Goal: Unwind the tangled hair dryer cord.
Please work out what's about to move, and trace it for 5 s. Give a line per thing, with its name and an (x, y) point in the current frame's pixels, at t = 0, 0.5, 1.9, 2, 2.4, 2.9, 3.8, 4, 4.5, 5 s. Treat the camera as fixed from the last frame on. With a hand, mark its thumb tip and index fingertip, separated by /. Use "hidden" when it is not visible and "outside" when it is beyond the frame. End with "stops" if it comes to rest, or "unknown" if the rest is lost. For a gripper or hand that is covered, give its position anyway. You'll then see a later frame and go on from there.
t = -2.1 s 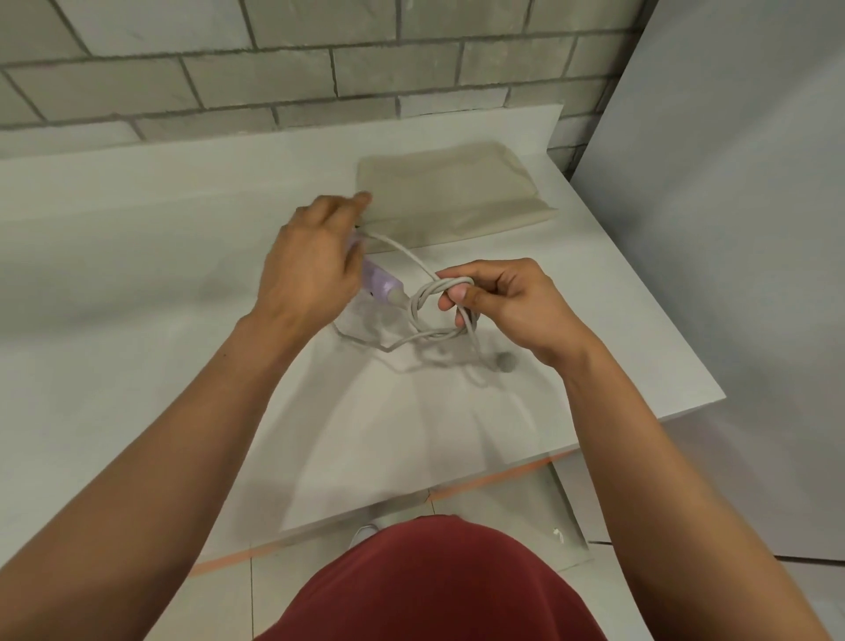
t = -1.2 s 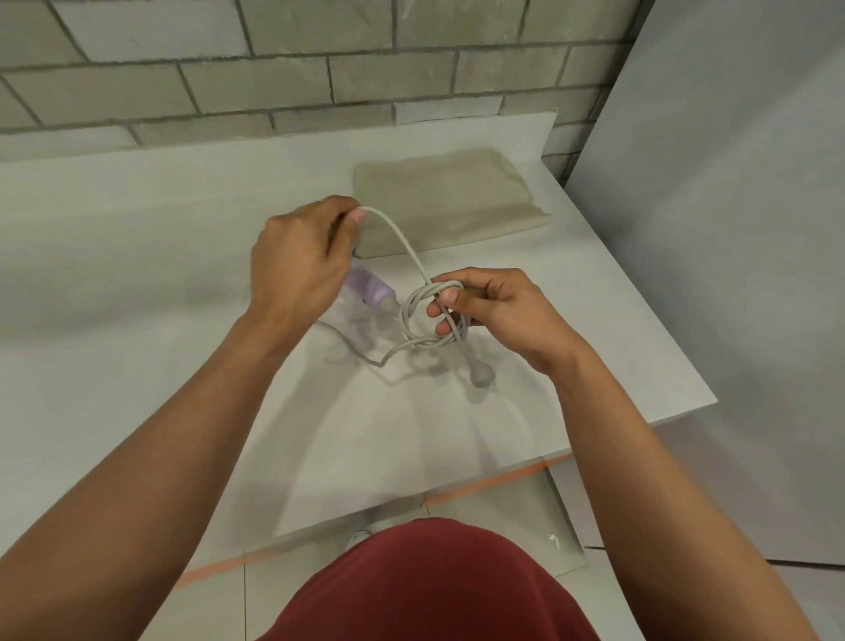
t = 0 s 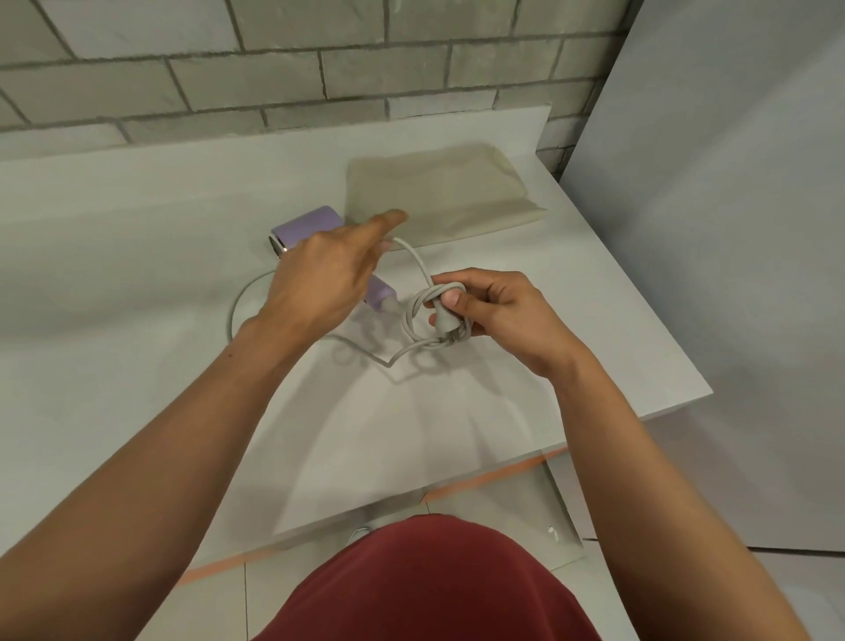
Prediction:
grey hair dryer cord: (436, 315) (459, 313) (434, 336) (425, 327) (433, 289) (432, 288) (433, 265) (429, 277) (440, 271) (459, 266)
left hand: (380, 238)/(400, 216) (280, 288)/(302, 284) (423, 342)/(422, 320) (427, 331)/(406, 295) (372, 355)/(339, 327) (369, 368)/(366, 362) (368, 381)/(347, 372) (398, 319)/(373, 306) (383, 246)/(394, 240) (424, 263)/(432, 252)
right hand: (451, 296)/(434, 285) (474, 291)/(461, 286) (443, 363)/(425, 323) (446, 332)/(436, 315) (466, 289)/(454, 283) (466, 285)/(454, 280) (465, 260)/(456, 245) (461, 270)/(456, 248) (469, 275)/(468, 263) (494, 238)/(490, 239)

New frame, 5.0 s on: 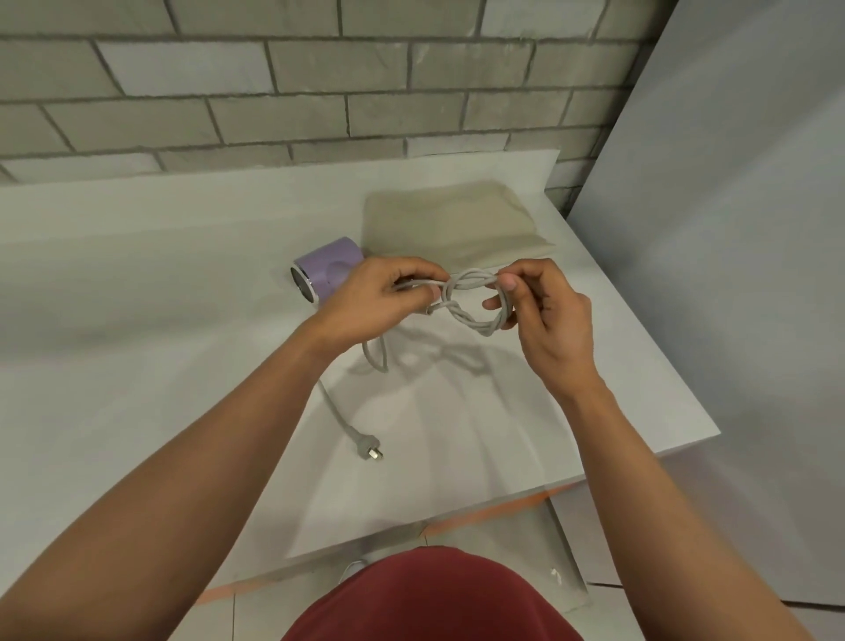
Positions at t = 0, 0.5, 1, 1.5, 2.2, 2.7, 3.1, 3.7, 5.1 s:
grey hair dryer cord: (473, 299) (463, 288) (449, 293) (441, 289) (443, 300) (436, 280) (433, 277) (428, 279) (416, 285)
left hand: (438, 295)/(446, 284) (444, 272)/(440, 272) (436, 276)/(429, 262) (407, 273)/(405, 284) (414, 285)/(413, 297) (399, 270)/(387, 286) (404, 262)/(404, 278) (397, 269)/(394, 282) (386, 274)/(384, 290)
right hand: (507, 274)/(503, 275) (507, 272)/(501, 274) (464, 274)/(467, 266) (507, 252)/(502, 247) (460, 277)/(462, 276) (539, 224)/(534, 225) (537, 262)/(529, 225) (451, 249)/(451, 249) (475, 263)/(461, 228)

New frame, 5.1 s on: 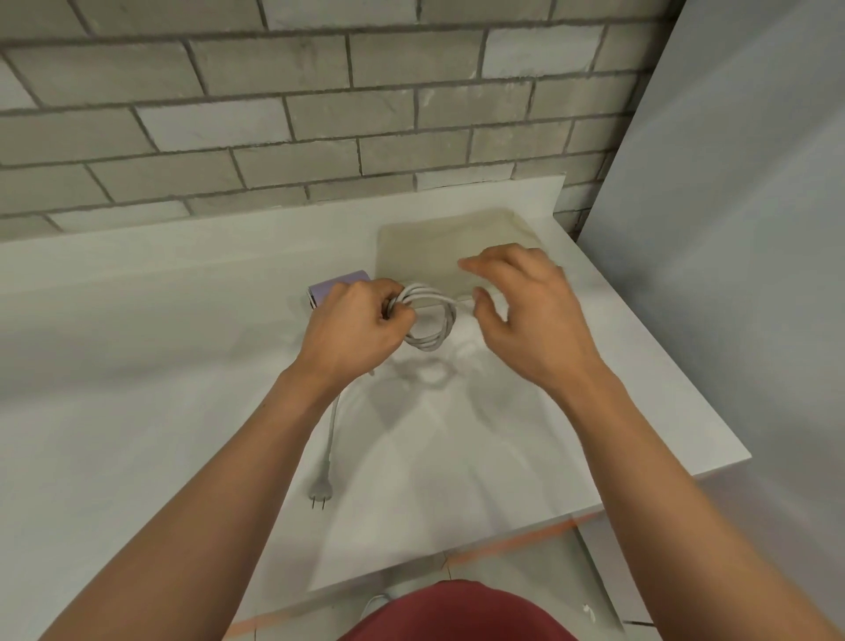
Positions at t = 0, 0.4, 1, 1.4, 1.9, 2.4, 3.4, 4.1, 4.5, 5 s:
grey hair dryer cord: (426, 316) (421, 323) (423, 321) (425, 322) (424, 326) (416, 313) (416, 322) stops
right hand: (482, 293)/(467, 260) (437, 310)/(438, 305) (500, 264)/(499, 261) (451, 317)/(442, 289) (456, 309)/(444, 299) (514, 255)/(501, 250) (471, 268)/(471, 264) (434, 306)/(433, 272) (444, 285)/(445, 286) (442, 297)/(435, 289)

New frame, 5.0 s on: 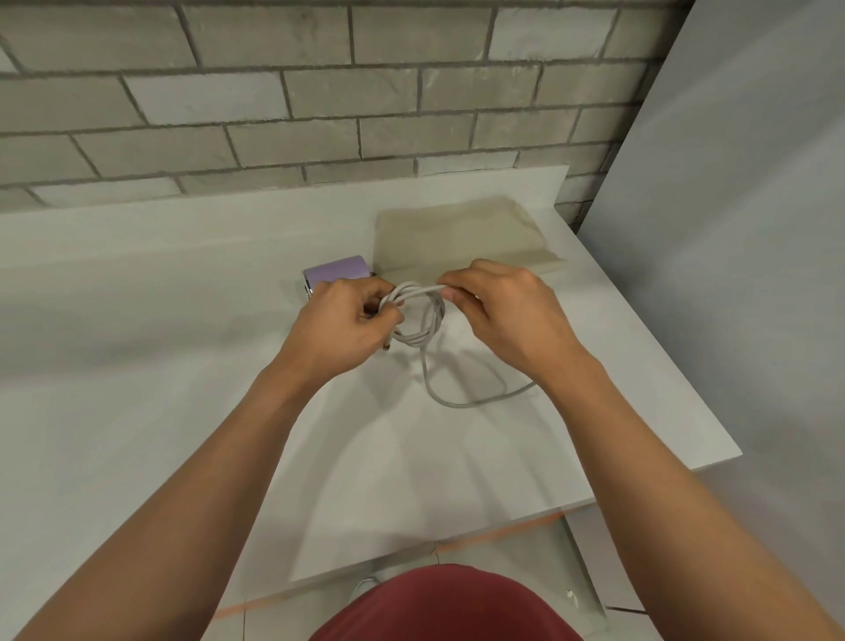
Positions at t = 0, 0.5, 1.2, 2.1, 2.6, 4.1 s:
grey hair dryer cord: (415, 313) (418, 309) (378, 293) (354, 315) (379, 362) (409, 359)
purple hair dryer: (335, 272) (335, 272) (328, 261) (317, 284) (365, 316) (365, 316)
left hand: (391, 306)/(404, 315) (393, 306)/(391, 317) (354, 283)/(363, 278) (323, 313)/(341, 295) (351, 397)/(376, 386) (405, 319)/(405, 352)
right hand: (443, 288)/(437, 279) (487, 277)/(478, 281) (553, 279)/(544, 286) (440, 330)/(430, 326) (411, 347)/(401, 336) (425, 342)/(424, 344)

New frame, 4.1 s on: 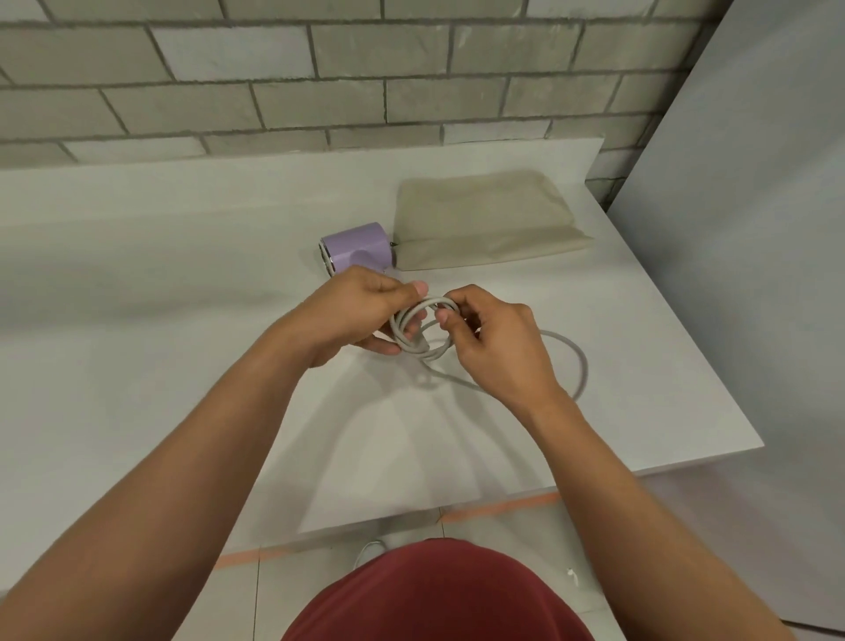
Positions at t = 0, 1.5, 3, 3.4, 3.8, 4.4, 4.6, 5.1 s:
grey hair dryer cord: (425, 326) (439, 301) (449, 313) (442, 317) (445, 308) (432, 317) (436, 313) (444, 300)
left hand: (423, 285)/(422, 319) (388, 232)/(382, 244) (376, 202)/(381, 214) (355, 230)/(358, 167) (389, 210)/(385, 218) (325, 186)/(328, 200) (370, 261)/(379, 186) (363, 214)/(370, 236)
right hand: (443, 310)/(442, 312) (453, 301)/(453, 298) (454, 295)/(449, 281) (447, 303)/(435, 306) (451, 289)/(439, 293) (437, 294)/(423, 304) (442, 293)/(428, 299) (456, 277)/(441, 287)

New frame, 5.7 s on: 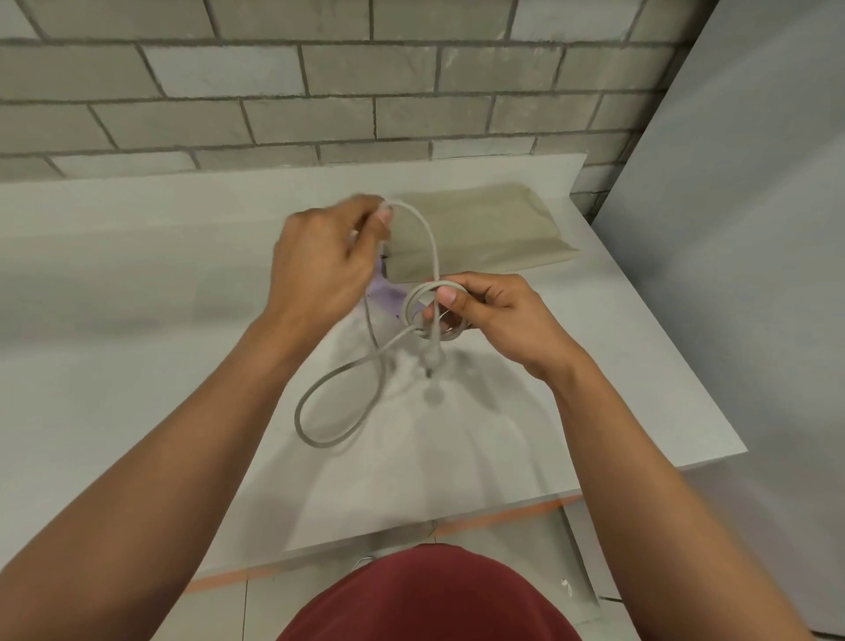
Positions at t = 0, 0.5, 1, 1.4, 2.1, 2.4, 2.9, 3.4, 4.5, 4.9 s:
grey hair dryer cord: (432, 311) (429, 313) (453, 314) (446, 305) (433, 324) (421, 321) (429, 304) (444, 286) (443, 288) (441, 305)
left hand: (381, 204)/(385, 209) (417, 288)/(423, 278) (313, 261)/(326, 258) (359, 339)/(373, 338) (409, 333)/(414, 320) (417, 323)/(414, 297) (407, 290)/(417, 287) (437, 264)/(438, 287) (423, 266)/(426, 276) (438, 281)/(440, 288)
right hand: (444, 290)/(427, 297) (446, 293)/(440, 314) (467, 296)/(450, 290) (463, 285)/(448, 277) (441, 291)/(442, 269) (436, 347)/(430, 309) (454, 313)/(453, 301) (472, 292)/(471, 287) (523, 279)/(519, 279) (458, 287)/(458, 268)

